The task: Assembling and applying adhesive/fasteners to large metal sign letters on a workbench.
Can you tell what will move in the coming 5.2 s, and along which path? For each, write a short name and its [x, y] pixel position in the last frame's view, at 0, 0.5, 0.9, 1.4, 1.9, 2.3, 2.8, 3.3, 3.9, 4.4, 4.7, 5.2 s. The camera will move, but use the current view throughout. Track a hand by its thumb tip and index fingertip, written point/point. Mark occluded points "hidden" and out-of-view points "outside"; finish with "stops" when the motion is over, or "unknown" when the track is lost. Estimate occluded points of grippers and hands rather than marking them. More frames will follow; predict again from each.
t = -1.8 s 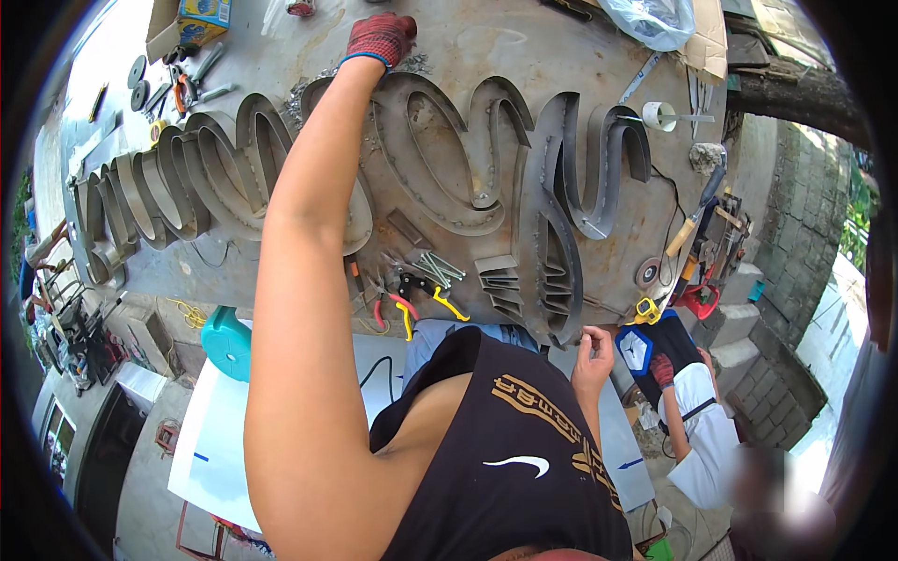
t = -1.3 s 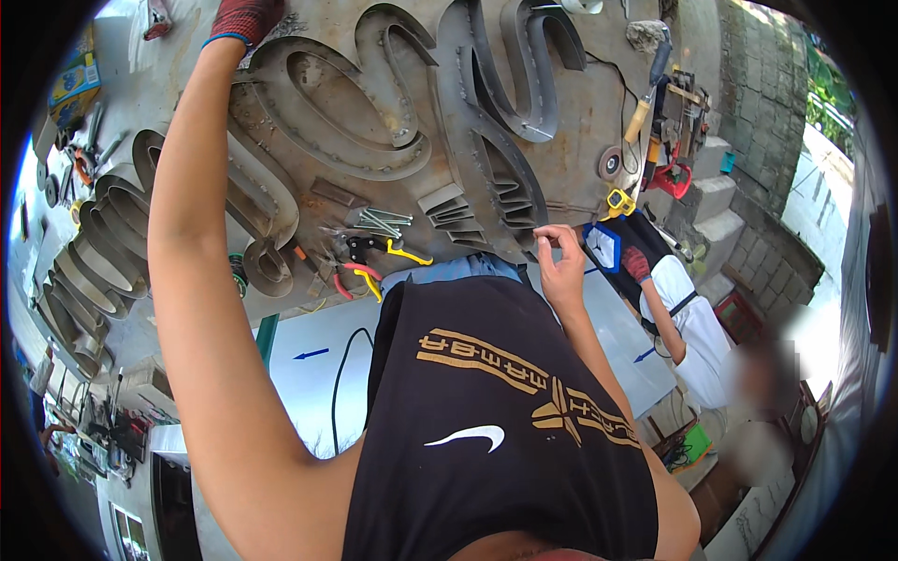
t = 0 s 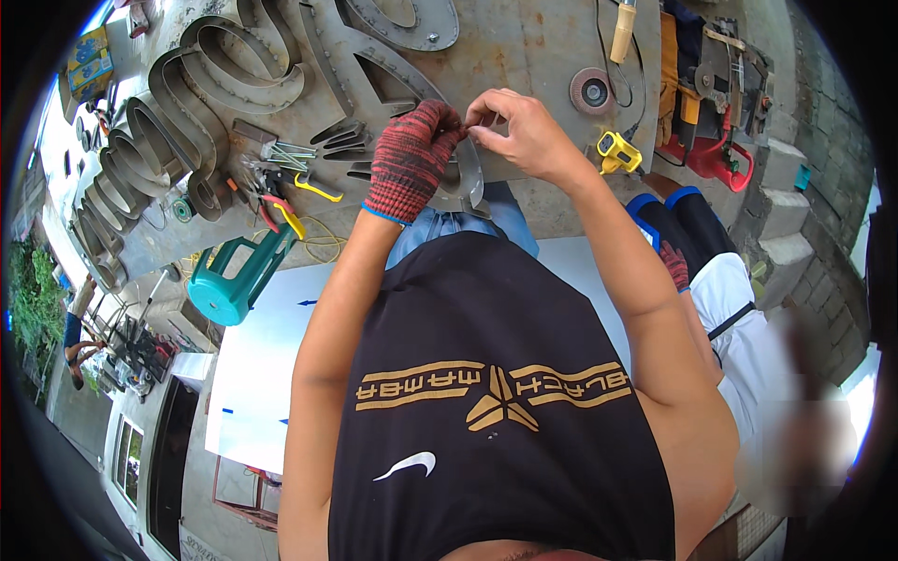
left hand: [462, 134]/[452, 122] [373, 116]/[353, 98] [368, 131]/[347, 118] stops
right hand: [475, 135]/[475, 122] [457, 34]/[457, 24] [453, 32]/[453, 25] [455, 24]/[456, 21] [450, 32]/[449, 22] [445, 41]/[440, 29] [451, 34]/[451, 24] [452, 31]/[454, 21] [479, 10]/outside [695, 114]/[702, 104] [718, 186]/[726, 172] [745, 122]/[749, 113]

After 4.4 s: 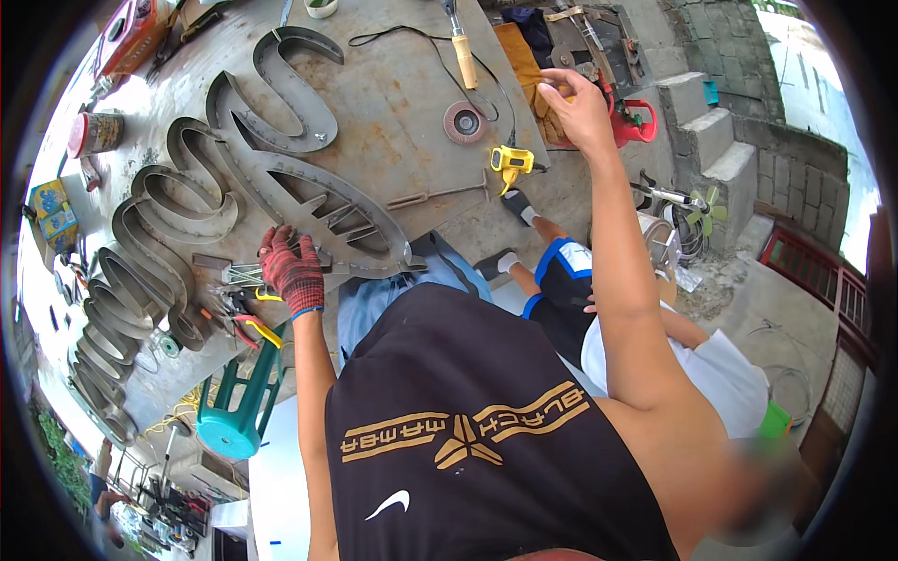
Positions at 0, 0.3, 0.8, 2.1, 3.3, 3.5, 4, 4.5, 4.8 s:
long metal soldering tool with bent tip: [591, 39] [591, 39] [591, 39] [652, 28] [406, 66] [378, 76] [359, 82] [349, 82] [350, 87]
left hand: [304, 239]/[286, 228] [294, 244]/[275, 231] [292, 281]/[270, 278] [368, 290]/[348, 289] [381, 214]/[348, 204] [385, 211]/[353, 200] [390, 215]/[365, 198] stops
right hand: [541, 86]/[545, 75] [597, 130]/[599, 116] [600, 67]/[601, 57] [636, 37]/[642, 30] [464, 34]/[444, 27] [437, 37]/[416, 33] [417, 36]/[394, 38] [405, 27]/[380, 34] [410, 34]/[383, 38]

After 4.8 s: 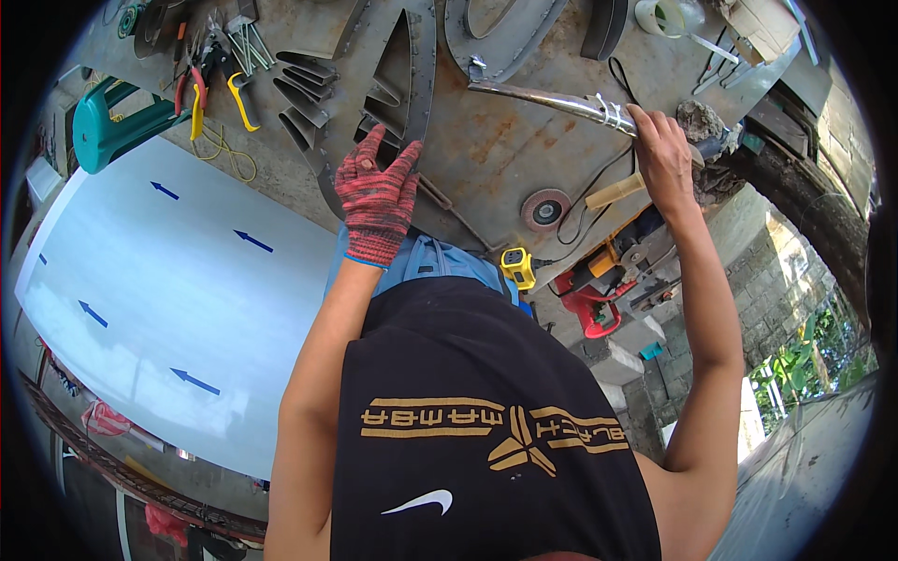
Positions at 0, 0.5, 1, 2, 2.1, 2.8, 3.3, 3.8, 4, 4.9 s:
long metal soldering tool with bent tip: [578, 107] [577, 112] [576, 110] [576, 115] [578, 115] [569, 118] [572, 120] [577, 112] [579, 114] [684, 325]
right hand: [640, 134]/[632, 106] [636, 139]/[630, 112] [635, 143]/[628, 116] [627, 158]/[620, 132] [626, 159]/[619, 133] [627, 159]/[619, 130] [629, 162]/[620, 136] [636, 151]/[626, 124] [636, 154]/[629, 127] [679, 318]/[680, 314]

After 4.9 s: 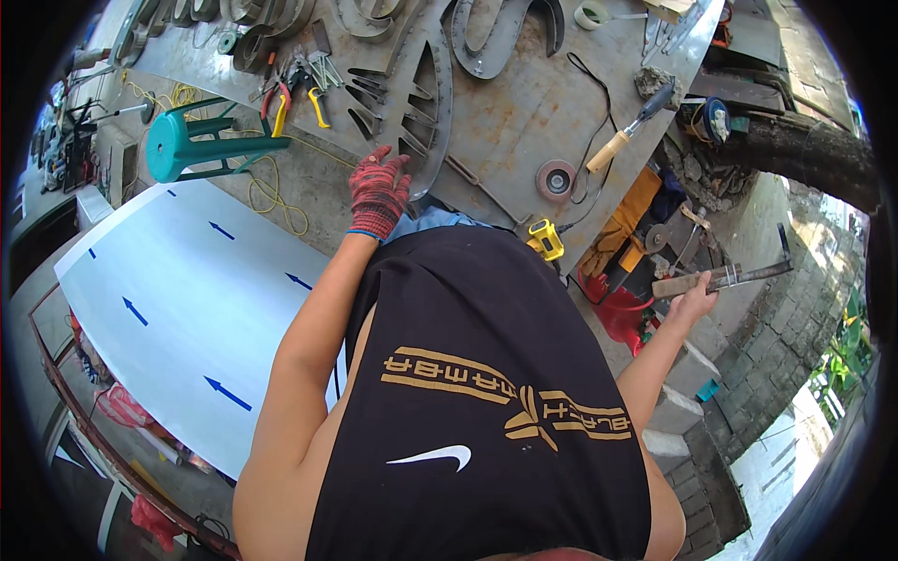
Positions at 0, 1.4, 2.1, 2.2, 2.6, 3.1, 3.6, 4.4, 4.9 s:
left hand: [404, 180]/[404, 158] [363, 283]/[363, 282] [381, 322]/[388, 319] [378, 324]/[385, 320] [367, 318]/[374, 315] [374, 304]/[380, 300] [377, 310]/[382, 306] [374, 316]/[379, 312] [375, 317]/[381, 313]
right hand: [711, 271]/[711, 270] [525, 127]/[531, 111] [390, 202]/[383, 186] [378, 208]/[371, 193] [399, 201]/[391, 190] [386, 202]/[381, 191] [402, 207]/[397, 197] [393, 229]/[389, 220] [394, 237]/[392, 226]

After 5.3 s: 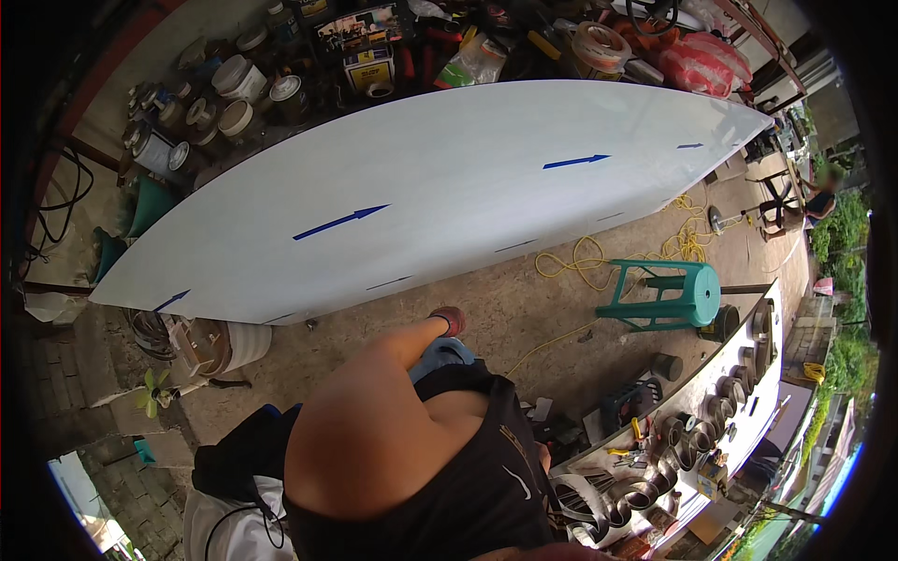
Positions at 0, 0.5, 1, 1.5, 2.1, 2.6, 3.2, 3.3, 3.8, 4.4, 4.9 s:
left hand: [457, 325]/[453, 331] [454, 327]/[452, 331] [457, 328]/[454, 327] [454, 329]/[449, 329] [454, 330]/[450, 333] [455, 335]/[451, 333] [469, 335]/[466, 332] [483, 345]/[480, 343] [601, 547]/[610, 547] outside [598, 470]/[604, 470]
right hand: [529, 446]/[532, 441] [524, 448]/[527, 443] [524, 447]/[524, 445] [520, 448]/[520, 445] [519, 448]/[519, 444] [515, 449]/[517, 446] [517, 457]/[515, 454] [517, 466]/[515, 463] [531, 485]/[533, 482] [525, 515]/[527, 511] [556, 534]/[557, 531]

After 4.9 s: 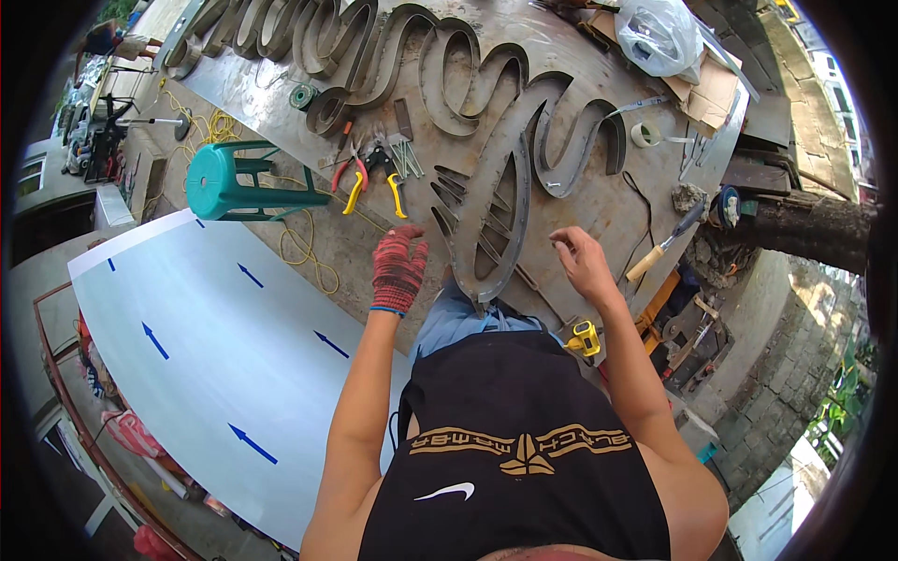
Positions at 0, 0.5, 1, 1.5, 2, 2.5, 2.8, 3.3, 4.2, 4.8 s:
left hand: [430, 248]/[426, 233] [395, 182]/[377, 162] [398, 175]/[376, 154] [394, 174]/[374, 154] [393, 175]/[374, 156] [393, 175]/[373, 156] [392, 177]/[372, 157] [394, 167]/[374, 149] [401, 327]/[384, 312] [411, 332]/[399, 320]
right hand: [562, 244]/[559, 237] [513, 41]/[511, 38] [489, 29]/[482, 21] [503, 26]/[495, 23] [505, 25]/[493, 21] [498, 28]/[492, 26] [481, 24]/[484, 22] [554, 47]/[554, 45] [564, 183]/[563, 180] [556, 179]/[560, 179]

